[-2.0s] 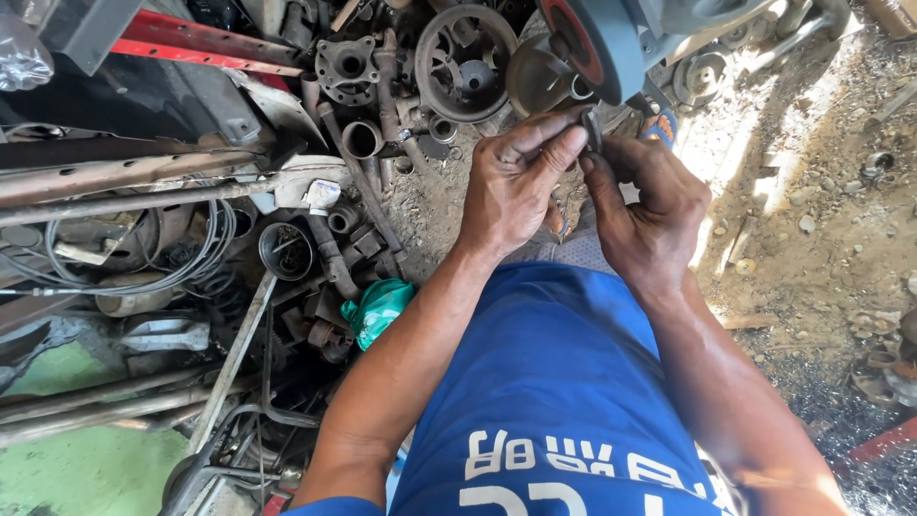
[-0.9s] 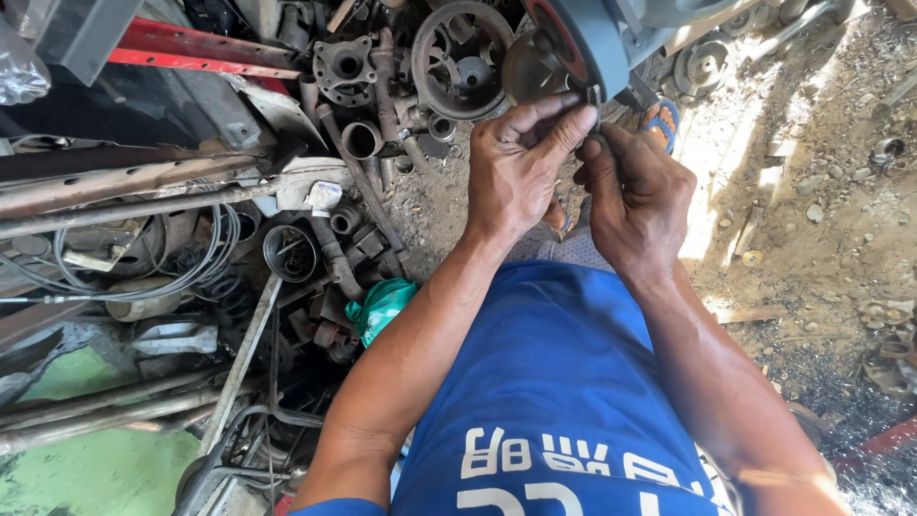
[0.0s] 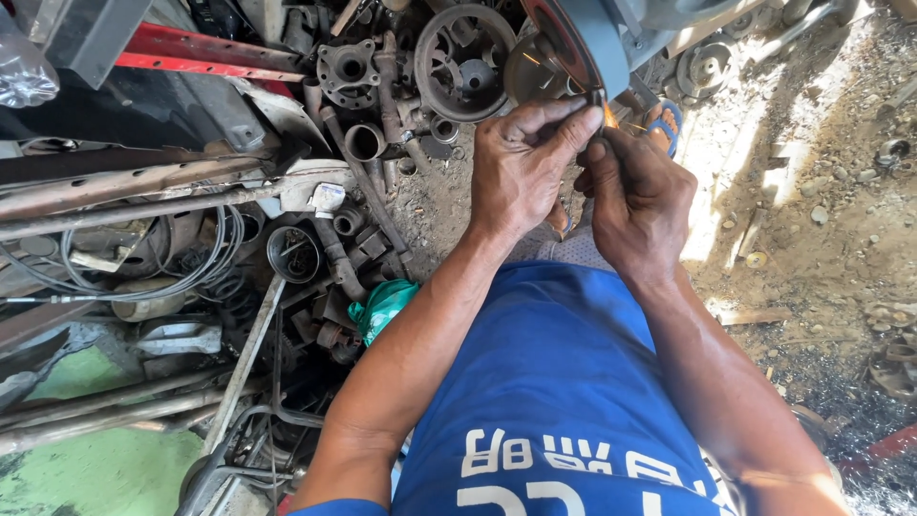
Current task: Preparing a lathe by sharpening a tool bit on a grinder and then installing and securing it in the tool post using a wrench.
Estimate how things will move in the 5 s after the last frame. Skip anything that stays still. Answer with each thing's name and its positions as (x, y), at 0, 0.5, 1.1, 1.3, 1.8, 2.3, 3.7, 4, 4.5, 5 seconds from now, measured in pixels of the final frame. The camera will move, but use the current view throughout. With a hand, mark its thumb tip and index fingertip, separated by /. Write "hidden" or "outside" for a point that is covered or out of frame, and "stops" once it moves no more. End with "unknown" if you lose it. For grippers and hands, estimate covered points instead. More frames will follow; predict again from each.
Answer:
small steel lathe tool bit: (598, 112) (578, 138) (576, 145) (574, 144) (574, 133) (587, 116) (593, 108) (575, 131) (570, 139) (567, 145)
left hand: (595, 114)/(596, 107) (565, 140)/(570, 116) (564, 139)/(573, 123) (560, 135)/(571, 120) (566, 140)/(579, 123) (583, 123)/(582, 111) (584, 116)/(591, 99) (566, 137)/(568, 118) (546, 144)/(555, 118) (546, 142)/(551, 120)
right hand: (598, 142)/(584, 147) (575, 162)/(587, 150) (571, 157)/(584, 152) (569, 159)/(585, 153) (571, 150)/(587, 144) (589, 143)/(584, 133) (593, 140)/(587, 129) (578, 150)/(588, 136) (572, 148)/(587, 140) (566, 149)/(583, 143)

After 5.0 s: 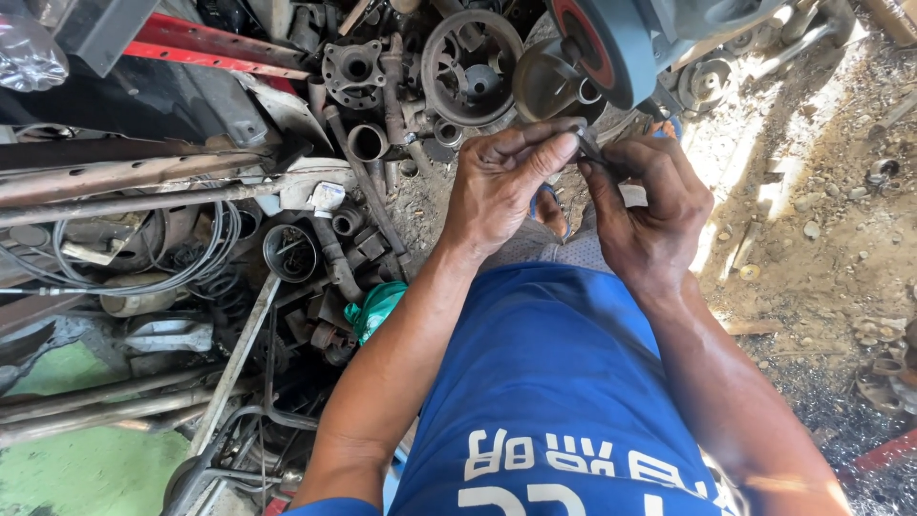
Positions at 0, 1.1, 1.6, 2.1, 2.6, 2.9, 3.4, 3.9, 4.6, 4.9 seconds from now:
small steel lathe tool bit: (592, 149) (606, 178) (605, 186) (615, 209) (731, 265) outside outside outside hidden hidden
left hand: (573, 145)/(577, 124) (601, 196)/(604, 165) (606, 200)/(601, 170) (613, 216)/(611, 199) (732, 249)/(731, 241) (770, 52)/(762, 76) (843, 17)/(849, 33) outside unknown
right hand: (589, 153)/(607, 148) (594, 167)/(612, 156) (576, 187)/(595, 163) (588, 222)/(597, 202) (710, 293)/(710, 281) outside outside outside unknown

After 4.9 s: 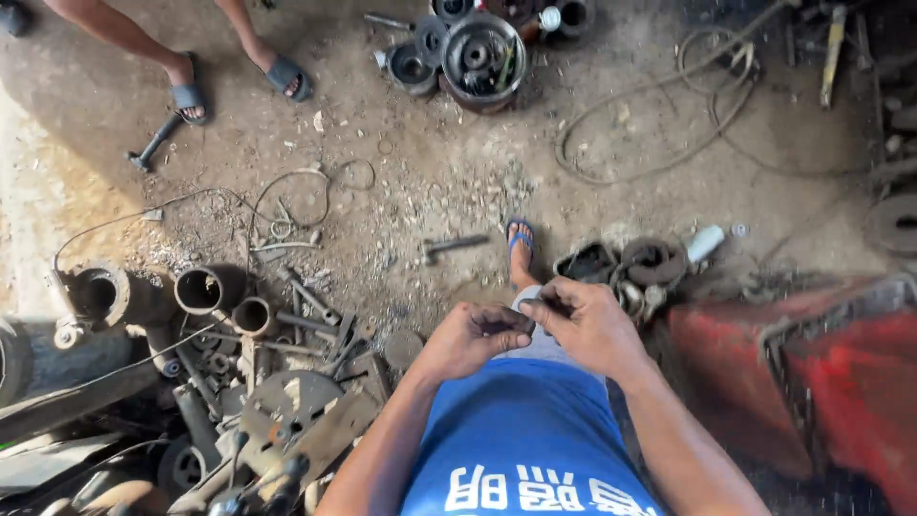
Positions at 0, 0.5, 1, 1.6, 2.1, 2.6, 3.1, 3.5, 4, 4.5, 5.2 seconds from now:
small steel lathe tool bit: (527, 317) (521, 41) outside outside outside outside outside outside outside outside outside
left hand: (533, 343)/(527, 331) (536, 53)/(529, 60) outside outside outside outside outside outside outside outside outside
right hand: (530, 303)/(536, 312) (513, 34)/(527, 46) outside outside outside outside outside outside outside outside outside

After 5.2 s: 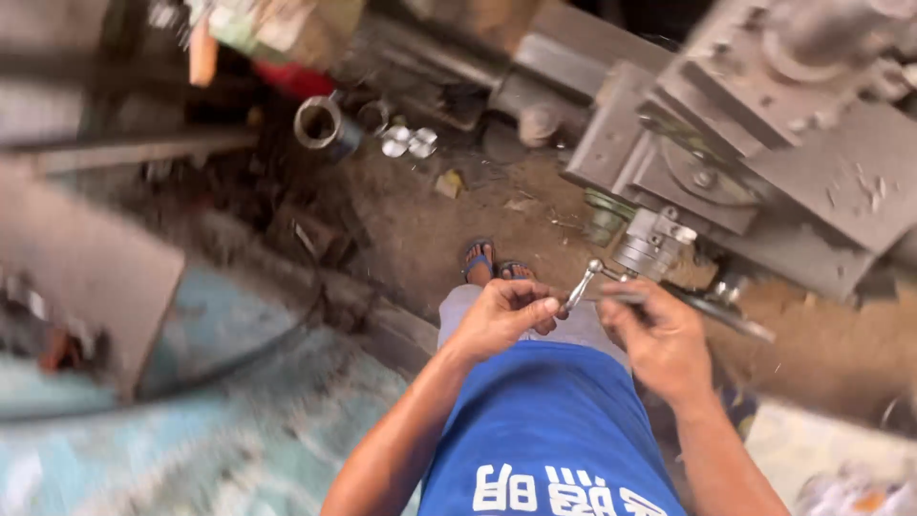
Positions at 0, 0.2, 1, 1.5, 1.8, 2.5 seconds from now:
small steel lathe tool bit: (616, 297) (716, 287) (703, 236) (702, 232) hidden hidden
left hand: (557, 304)/(558, 302) (543, 288)/(551, 282) (486, 228)/(492, 231) (469, 216)/(478, 225) (460, 216)/(467, 229) (461, 206)/(467, 212)
right hand: (604, 303)/(599, 293) (697, 290)/(701, 280) (686, 232)/(690, 235) (686, 229)/(701, 233) (701, 255)/(699, 270) (673, 243)/(688, 243)

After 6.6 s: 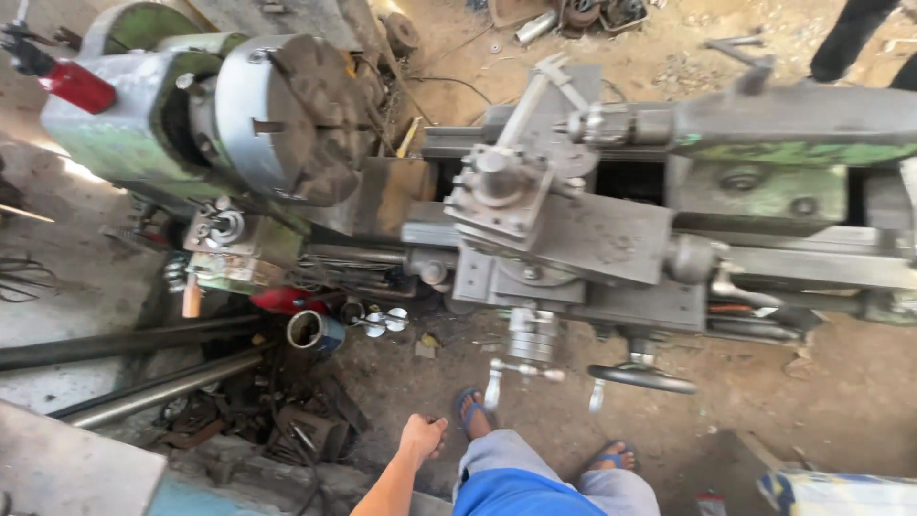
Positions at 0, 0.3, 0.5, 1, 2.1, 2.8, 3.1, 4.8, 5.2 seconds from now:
small steel lathe tool bit: hidden hidden (628, 410) (858, 378) outside outside (905, 27) hidden hidden
left hand: (446, 419)/(443, 431) (534, 455)/(521, 463) (645, 424)/(620, 427) (900, 391)/(880, 398) outside (857, 31)/(864, 45) (843, 34)/(854, 28) outside outside

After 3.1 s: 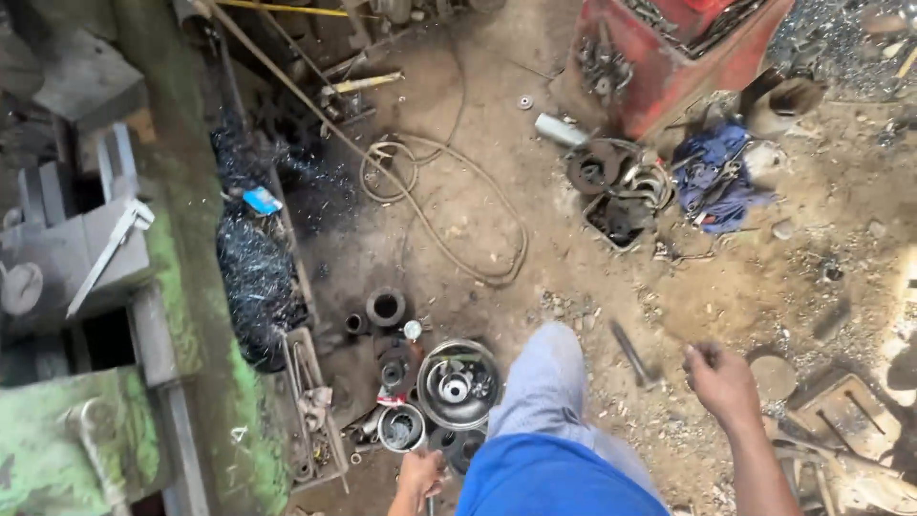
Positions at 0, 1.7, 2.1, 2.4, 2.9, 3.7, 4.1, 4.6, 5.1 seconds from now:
silver adjustable wrench: hidden outside outside outside (419, 144) outside outside outside outside
left hand: (439, 449)/(436, 457) outside outside outside (402, 190)/(406, 202) outside outside outside outside
right hand: (687, 349)/(687, 351) outside outside outside (425, 162)/(430, 161) outside outside outside outside

